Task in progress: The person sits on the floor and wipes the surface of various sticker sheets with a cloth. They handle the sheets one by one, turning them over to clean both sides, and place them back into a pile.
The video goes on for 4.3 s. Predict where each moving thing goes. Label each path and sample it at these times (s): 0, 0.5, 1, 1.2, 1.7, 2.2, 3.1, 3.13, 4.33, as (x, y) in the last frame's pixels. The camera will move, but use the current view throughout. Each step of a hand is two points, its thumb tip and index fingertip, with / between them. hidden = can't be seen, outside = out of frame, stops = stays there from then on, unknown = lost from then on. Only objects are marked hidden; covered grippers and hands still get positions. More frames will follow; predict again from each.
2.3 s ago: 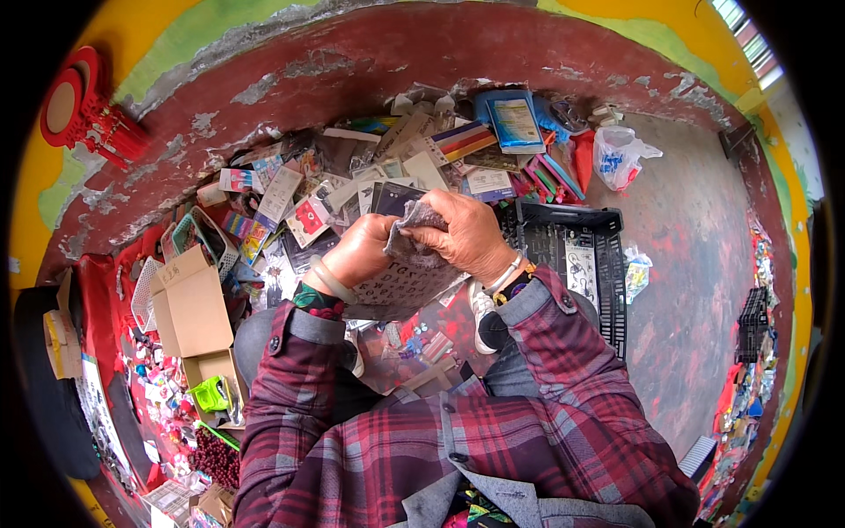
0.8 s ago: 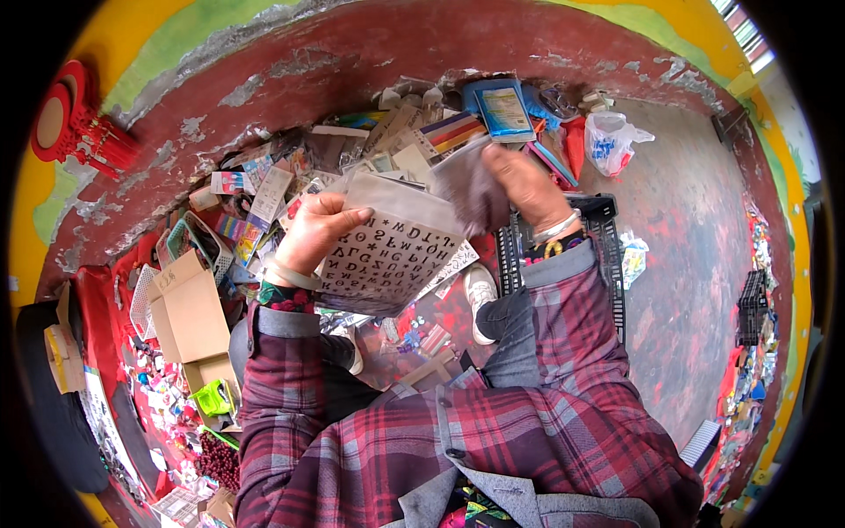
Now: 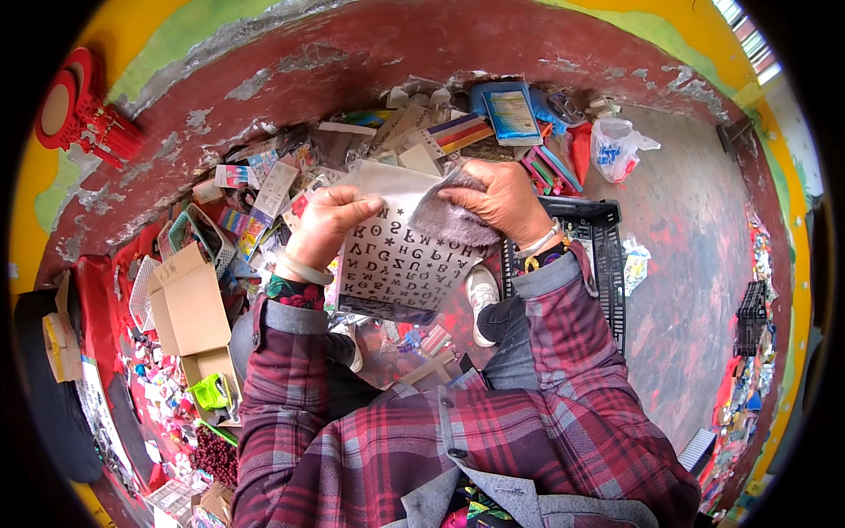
gray-purple cloth: (449, 215) (467, 194) (408, 217) (407, 212) (413, 199) (464, 172) (502, 190) (501, 191) hidden
tattoo sticker sheet with block letters and stars: (403, 247) (402, 259) (407, 276) (407, 276) (407, 279) (413, 272) (374, 182) (374, 179) (349, 166)
left hand: (375, 202)/(381, 203) (396, 225)/(389, 234) (410, 239)/(408, 235) (414, 235)/(414, 229) (414, 238)/(416, 237) (412, 237)/(409, 241) (280, 163)/(297, 147) (276, 163)/(294, 146) (237, 181)/(296, 139)
right hand: (445, 195)/(457, 182) (492, 158)/(463, 159) (412, 230)/(410, 217) (416, 219)/(420, 205) (411, 209)/(423, 199) (464, 143)/(469, 153) (505, 156)/(486, 136) (505, 162)/(484, 142) (460, 175)/(440, 150)

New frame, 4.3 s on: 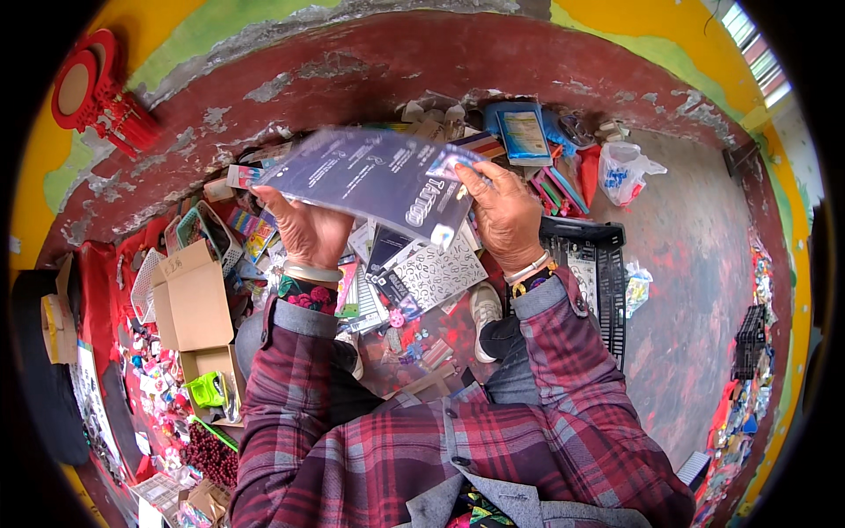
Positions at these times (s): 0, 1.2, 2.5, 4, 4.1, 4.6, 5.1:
gray-purple cloth: hidden (495, 245) (622, 359) (566, 325) (566, 322) (555, 336) (600, 297)
tattoo sticker sheet with block letters and stars: (370, 178) (382, 144) (652, 303) (611, 272) (611, 269) (586, 274) (571, 271)
left hand: (259, 183)/(318, 146) (287, 173)/(298, 150) (332, 185)/(345, 176) (375, 245)/(384, 247) (377, 246)/(386, 249) (377, 251)/(384, 252) (380, 256)/(385, 255)
right hand: (476, 194)/(459, 168) (480, 189)/(473, 194) (639, 321)/(637, 314) (585, 313)/(591, 302) (586, 310)/(591, 299) (574, 316)/(580, 316) (611, 262)/(601, 262)

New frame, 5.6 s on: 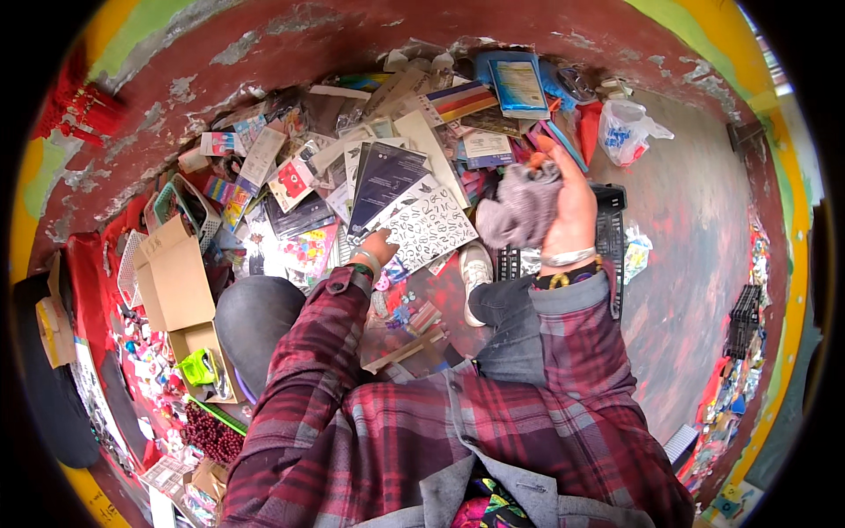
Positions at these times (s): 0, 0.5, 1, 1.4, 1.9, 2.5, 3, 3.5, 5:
gray-purple cloth: (519, 207) (530, 205) (534, 211) (535, 198) (475, 252) (469, 245) (436, 171) (380, 193) (413, 165)
tattoo sticker sheet with cursive letters: (417, 228) (435, 228) (434, 237) (437, 205) (367, 230) (357, 220) (387, 224) (419, 245) (400, 224)
left hand: (396, 244)/(389, 233) (425, 215)/(419, 197) (436, 228)/(432, 220) (425, 193)/(424, 194) (309, 179)/(325, 164) (306, 197)/(333, 182) (332, 179)/(363, 168) (350, 187)/(397, 175) (348, 186)/(377, 170)
right hand: (559, 146)/(541, 139) (564, 145)/(547, 140) (568, 149)/(549, 144) (565, 143)/(549, 136) (435, 203)/(419, 200) (427, 193)/(415, 196) (459, 145)/(464, 102) (391, 179)/(386, 133) (413, 164)/(414, 115)

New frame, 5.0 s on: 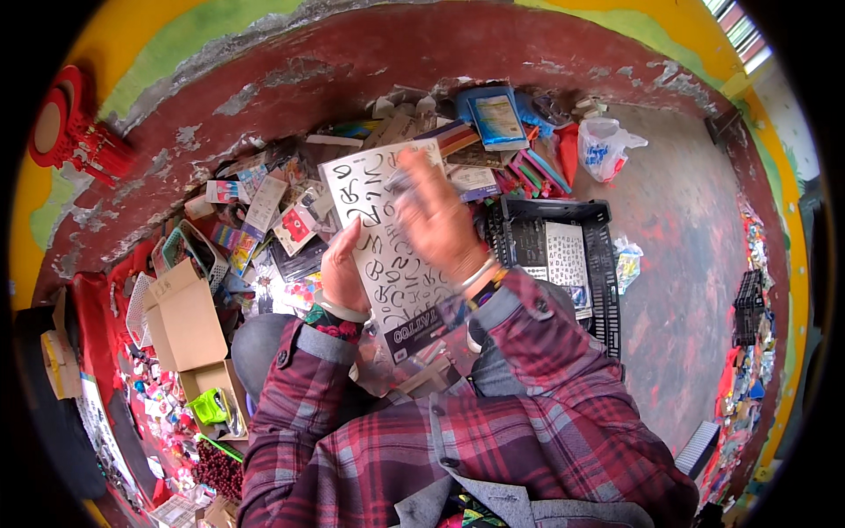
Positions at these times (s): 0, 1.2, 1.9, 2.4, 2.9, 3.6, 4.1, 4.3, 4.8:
gray-purple cloth: (405, 201) (481, 216) (351, 241) (416, 198) (421, 199) (407, 207) (398, 180) (418, 221) (396, 224)
tattoo sticker sheet with cursive letters: (399, 251) (397, 201) (370, 183) (358, 168) (345, 176) (350, 176) (384, 194) (374, 178) (361, 174)
left hand: (351, 223)/(375, 209) (317, 218)/(361, 201) (329, 214)/(351, 195) (326, 215)/(348, 193) (314, 209)/(347, 182) (333, 217)/(355, 197) (325, 217)/(384, 194) (316, 216)/(349, 196) (312, 211)/(333, 189)
right hand: (405, 199)/(403, 157) (450, 169)/(435, 167) (365, 238)/(350, 203) (368, 242)/(350, 211) (435, 182)/(427, 153) (417, 207)/(423, 169) (395, 209)/(391, 172) (369, 262)/(349, 229) (453, 175)/(446, 146)

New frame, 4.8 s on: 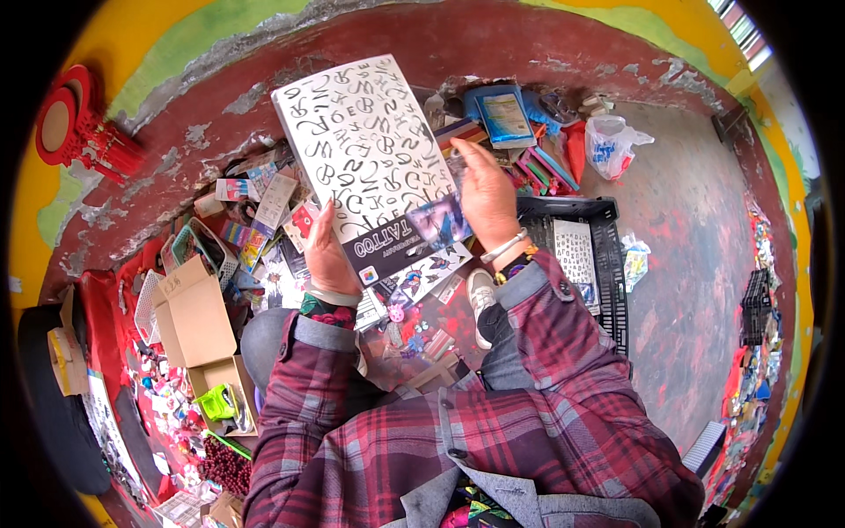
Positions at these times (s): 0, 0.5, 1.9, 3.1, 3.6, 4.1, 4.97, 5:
gray-purple cloth: (406, 217) (387, 220) (483, 197) (382, 175) (382, 173) (487, 147) (410, 162) (414, 158)
tattoo sticker sheet with cursive letters: (372, 169) (351, 205) (316, 181) (402, 236) (403, 237) (389, 221) (412, 249) (411, 252)
left hand: (324, 204)/(345, 183) (317, 197)/(343, 182) (294, 207)/(290, 188) (378, 248)/(397, 215) (376, 252)/(394, 221) (323, 232)/(334, 203) (371, 242)/(388, 213) (369, 240)/(386, 210)
right hand: (463, 170)/(455, 142) (390, 247)/(383, 220) (480, 179)/(474, 153) (417, 197)/(385, 174) (413, 199)/(379, 169) (486, 147)/(481, 125) (429, 177)/(412, 158) (429, 178)/(412, 159)

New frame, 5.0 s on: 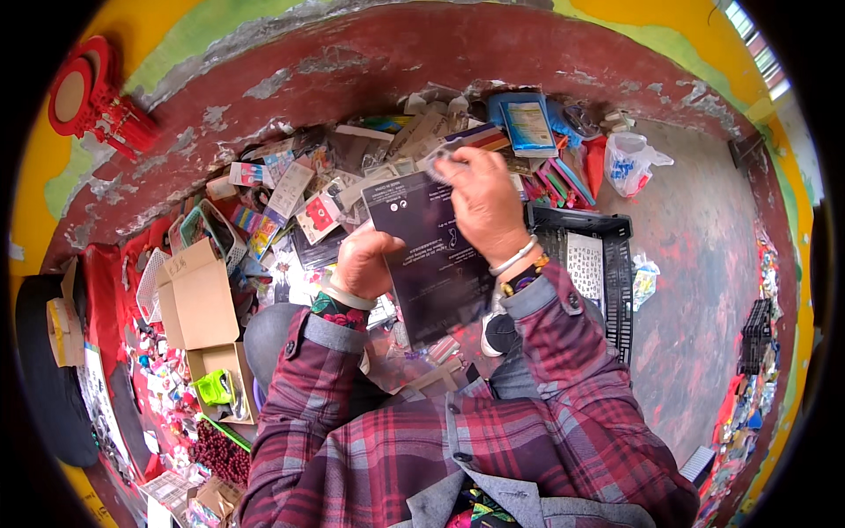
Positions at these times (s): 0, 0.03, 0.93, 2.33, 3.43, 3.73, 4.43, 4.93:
gray-purple cloth: (440, 166) (445, 162) (406, 193) (399, 207) (430, 190) (419, 185) (501, 229) (506, 221)
tattoo sticker sheet with cursive letters: (433, 255) (433, 258) (427, 274) (423, 264) (424, 272) (421, 260) (412, 243) (420, 251)
left hand: (392, 244)/(412, 216) (391, 242)/(410, 212) (413, 249)/(429, 221) (379, 200)/(389, 193) (371, 196)/(392, 192) (374, 199)/(394, 195) (338, 186)/(358, 182) (351, 192)/(371, 187)
right hand: (458, 184)/(442, 162) (458, 185)/(442, 163) (423, 217)/(408, 191) (416, 226)/(404, 206) (436, 211)/(426, 191) (431, 208)/(417, 188) (467, 186)/(450, 192) (481, 173)/(465, 175)

